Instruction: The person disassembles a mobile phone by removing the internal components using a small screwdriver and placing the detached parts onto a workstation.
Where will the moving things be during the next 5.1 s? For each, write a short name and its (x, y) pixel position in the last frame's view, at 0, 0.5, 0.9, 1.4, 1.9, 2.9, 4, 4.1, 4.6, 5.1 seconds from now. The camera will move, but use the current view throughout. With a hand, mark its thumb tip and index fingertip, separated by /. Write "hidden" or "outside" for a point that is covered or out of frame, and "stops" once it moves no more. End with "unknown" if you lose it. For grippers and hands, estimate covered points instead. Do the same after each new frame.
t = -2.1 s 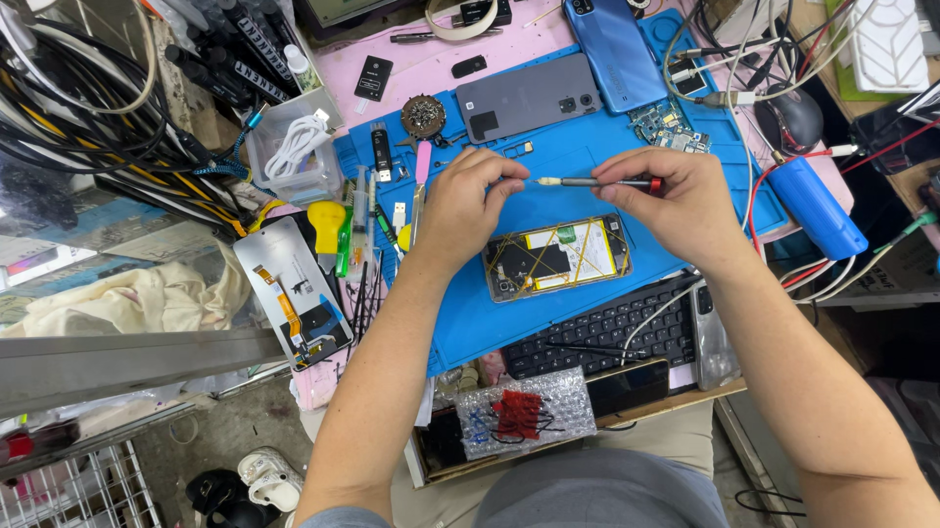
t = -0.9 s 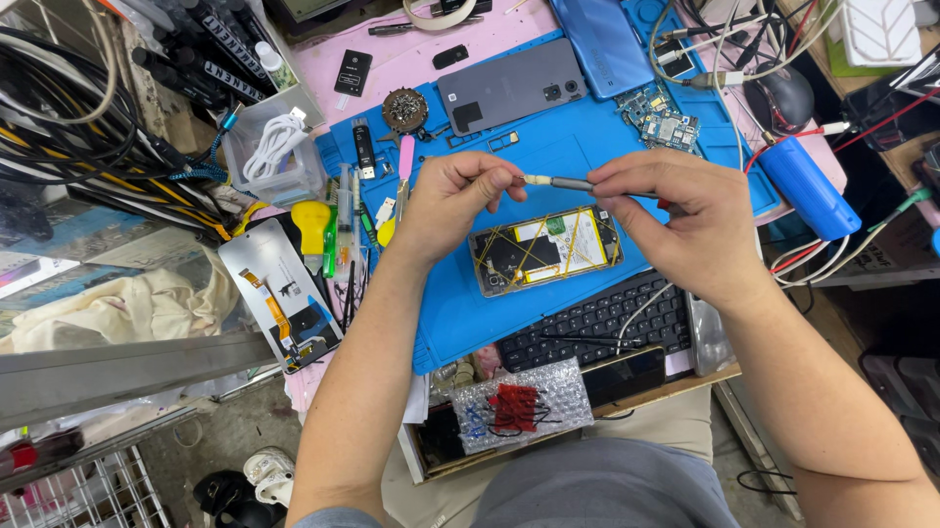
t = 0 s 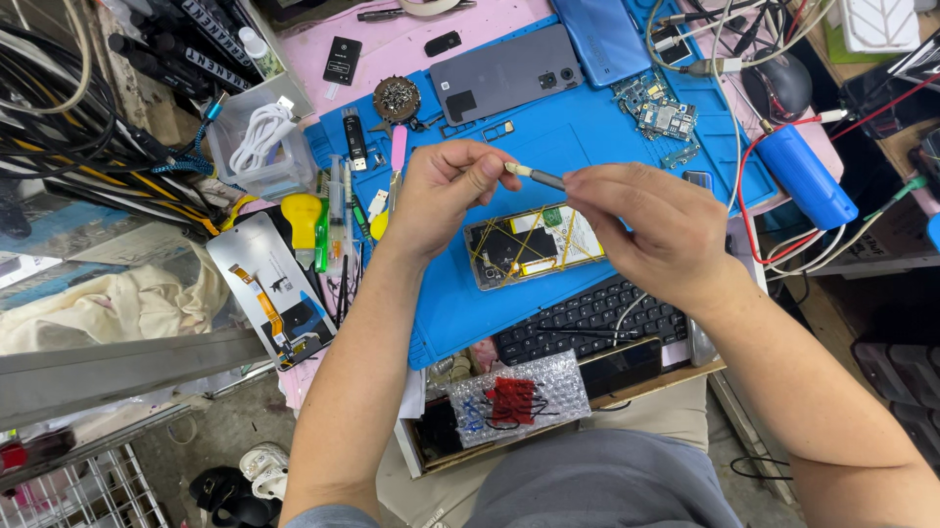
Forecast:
small gray screwdriver with red cap: (566, 185) (645, 204) (665, 233) (645, 241) (641, 238) (651, 218) (597, 174) stops
left hand: (494, 162)/(510, 167) (502, 166)/(514, 146) (523, 210)/(529, 187) (487, 167)/(491, 156) (472, 158)/(474, 145) (473, 147)/(471, 131) (529, 184)/(533, 147) (532, 189)/(539, 156) (539, 206)/(556, 173) (539, 208)/(556, 172)
right hand: (571, 198)/(577, 187) (639, 219)/(628, 196) (664, 248)/(639, 226) (633, 255)/(635, 237) (630, 241)/(644, 210) (645, 227)/(635, 201) (600, 179)/(603, 146) (601, 181)/(600, 148) (604, 184)/(589, 155) (604, 185)/(590, 153)

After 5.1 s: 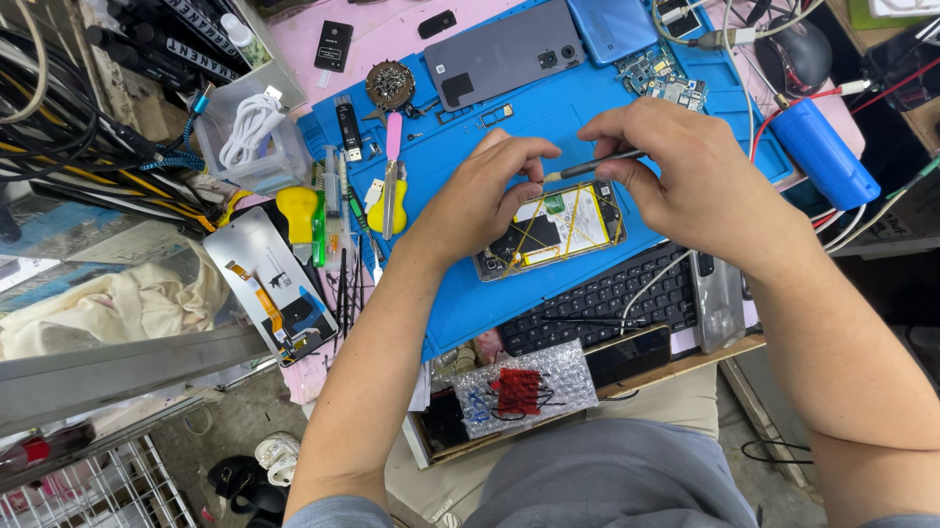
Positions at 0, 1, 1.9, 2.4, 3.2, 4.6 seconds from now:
small gray screwdriver with red cap: (601, 163) (646, 161) (618, 161) (622, 157) (587, 134) (548, 180)
left hand: (538, 193)/(555, 155) (530, 184)/(541, 166) (498, 160)/(495, 154) (492, 137)/(486, 137) (511, 147)/(517, 152) (498, 177)/(504, 165)
right hand: (605, 169)/(589, 134) (649, 172)/(631, 139) (599, 138)/(605, 109) (613, 160)/(602, 121) (592, 138)/(596, 104) (538, 200)/(520, 178)

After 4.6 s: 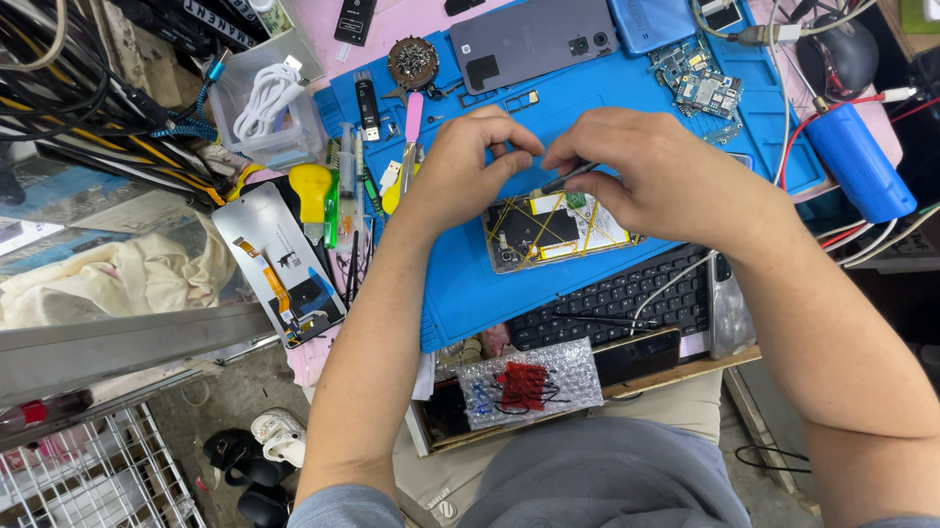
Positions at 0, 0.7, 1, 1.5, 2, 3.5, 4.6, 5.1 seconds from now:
small gray screwdriver with red cap: (583, 170) (551, 177) hidden hidden hidden (608, 122) stops
left hand: (526, 163)/(534, 152) (520, 173)/(524, 160) (480, 121)/(488, 106) (487, 130)/(483, 123) (487, 131)/(480, 119) (533, 129)/(523, 78) (535, 139)/(533, 93) (542, 145)/(541, 103)
right hand: (570, 190)/(554, 165) (542, 195)/(525, 165) (514, 192)/(510, 158) (505, 170)/(515, 143) (522, 183)/(525, 154) (617, 130)/(616, 114) (620, 134)/(616, 115) (618, 129)/(619, 108)

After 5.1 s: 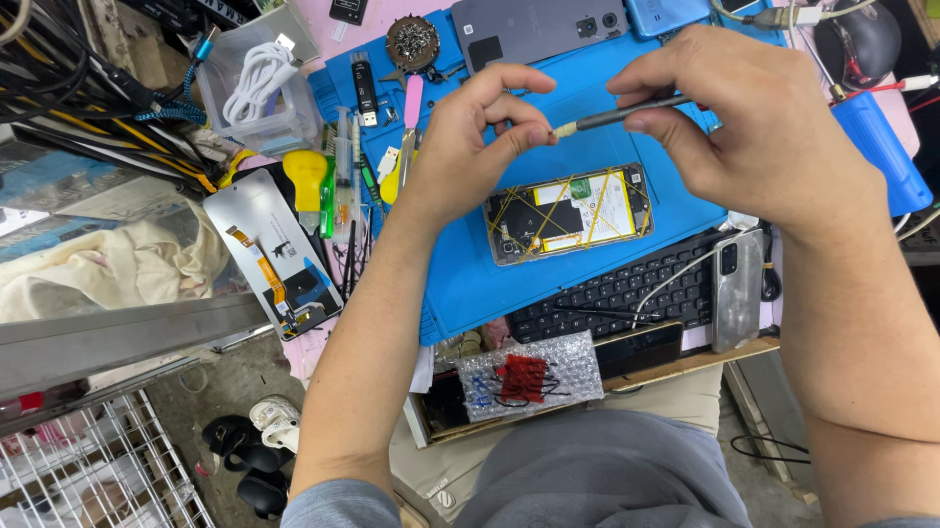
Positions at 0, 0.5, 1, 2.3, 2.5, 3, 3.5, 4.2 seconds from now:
small gray screwdriver with red cap: (620, 114) (598, 153) (564, 185) hidden hidden (619, 158) (643, 115) (628, 115)
left hand: (548, 133)/(547, 88) (540, 151)/(549, 109) (522, 181)/(532, 149) (524, 163)/(524, 138) (486, 98)/(487, 83) (518, 115)/(509, 112) (537, 107)/(530, 75) (540, 109)/(532, 81)
right hand: (631, 117)/(632, 94) (603, 170)/(580, 142) (563, 206)/(539, 184) (533, 204)/(504, 171) (537, 205)/(530, 170) (621, 159)/(619, 125) (648, 118)/(659, 82) (635, 121)/(641, 88)

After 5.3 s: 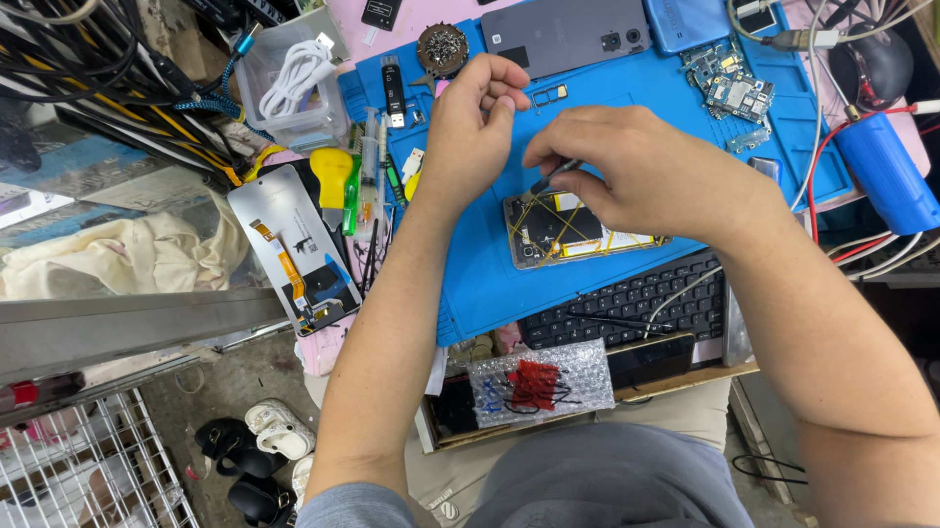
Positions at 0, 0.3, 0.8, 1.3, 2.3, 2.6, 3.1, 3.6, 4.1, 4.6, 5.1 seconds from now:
small gray screwdriver with red cap: (562, 169) (549, 167) (594, 146) (642, 125) (623, 105) (631, 91) (585, 163) (591, 171) (536, 176) hidden hidden
left hand: (506, 101)/(521, 80) (503, 102)/(518, 81) (501, 104)/(516, 87) (561, 174)/(575, 148) (524, 122)/(531, 116) (519, 103)/(534, 98) (489, 159)/(512, 150) (496, 188)/(506, 153) (482, 217)/(524, 181) (531, 197)/(498, 143) (533, 292)/(490, 160)
right hand: (551, 187)/(536, 164) (541, 188)/(524, 162) (521, 186)/(516, 152) (639, 123)/(636, 81) (641, 121)/(650, 117) (655, 104)/(663, 103) (631, 193)/(613, 184) (602, 187)/(596, 161) (537, 198)/(522, 177) (495, 183)/(500, 145) (508, 193)/(491, 160)

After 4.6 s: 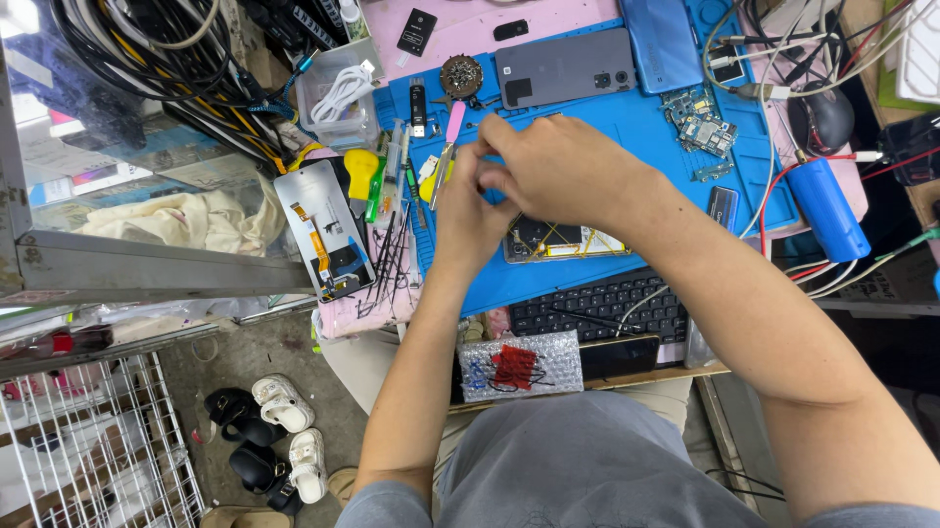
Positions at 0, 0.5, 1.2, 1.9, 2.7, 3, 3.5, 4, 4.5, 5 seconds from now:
small gray screwdriver with red cap: hidden hidden (547, 155) (710, 223) (639, 232) (600, 235) (595, 226) (581, 204) (543, 194) hidden
left hand: (528, 199)/(503, 150) (524, 282)/(495, 165) (532, 280)/(502, 152) (536, 139)/(526, 137) (514, 213)/(516, 211) (525, 226)/(527, 225) (521, 224)/(522, 225) (521, 211)/(523, 209) (501, 212)/(523, 201) (521, 200)/(509, 127)
right hand: (497, 183)/(504, 152) (508, 191)/(495, 163) (549, 163)/(549, 150) (718, 233)/(717, 218) (659, 242)/(654, 221) (624, 244)/(616, 229) (618, 237)/(609, 223) (586, 216)/(574, 194) (552, 198)/(539, 179) (517, 195)/(512, 170)

